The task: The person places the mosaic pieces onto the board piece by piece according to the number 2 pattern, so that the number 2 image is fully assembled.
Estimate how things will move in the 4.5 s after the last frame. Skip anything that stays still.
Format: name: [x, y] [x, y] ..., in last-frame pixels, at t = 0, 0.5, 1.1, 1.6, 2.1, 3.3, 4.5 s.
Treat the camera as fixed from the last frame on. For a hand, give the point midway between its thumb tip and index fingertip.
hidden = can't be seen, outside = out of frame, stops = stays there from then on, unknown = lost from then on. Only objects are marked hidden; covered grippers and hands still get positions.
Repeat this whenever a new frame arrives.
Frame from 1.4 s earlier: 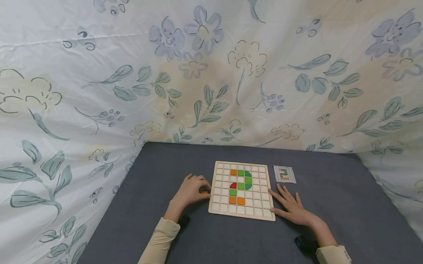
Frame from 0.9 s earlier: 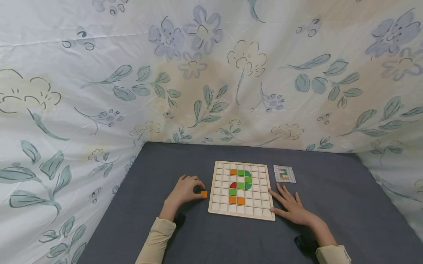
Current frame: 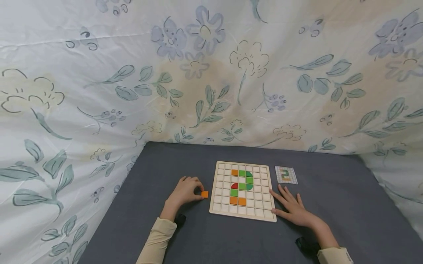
orange square mosaic tile: [205, 194] [206, 194] [211, 193] [217, 194] [223, 195] [240, 199] hidden
left hand: [205, 196] [206, 196] [211, 195] [217, 196] [223, 197] [241, 201] unknown

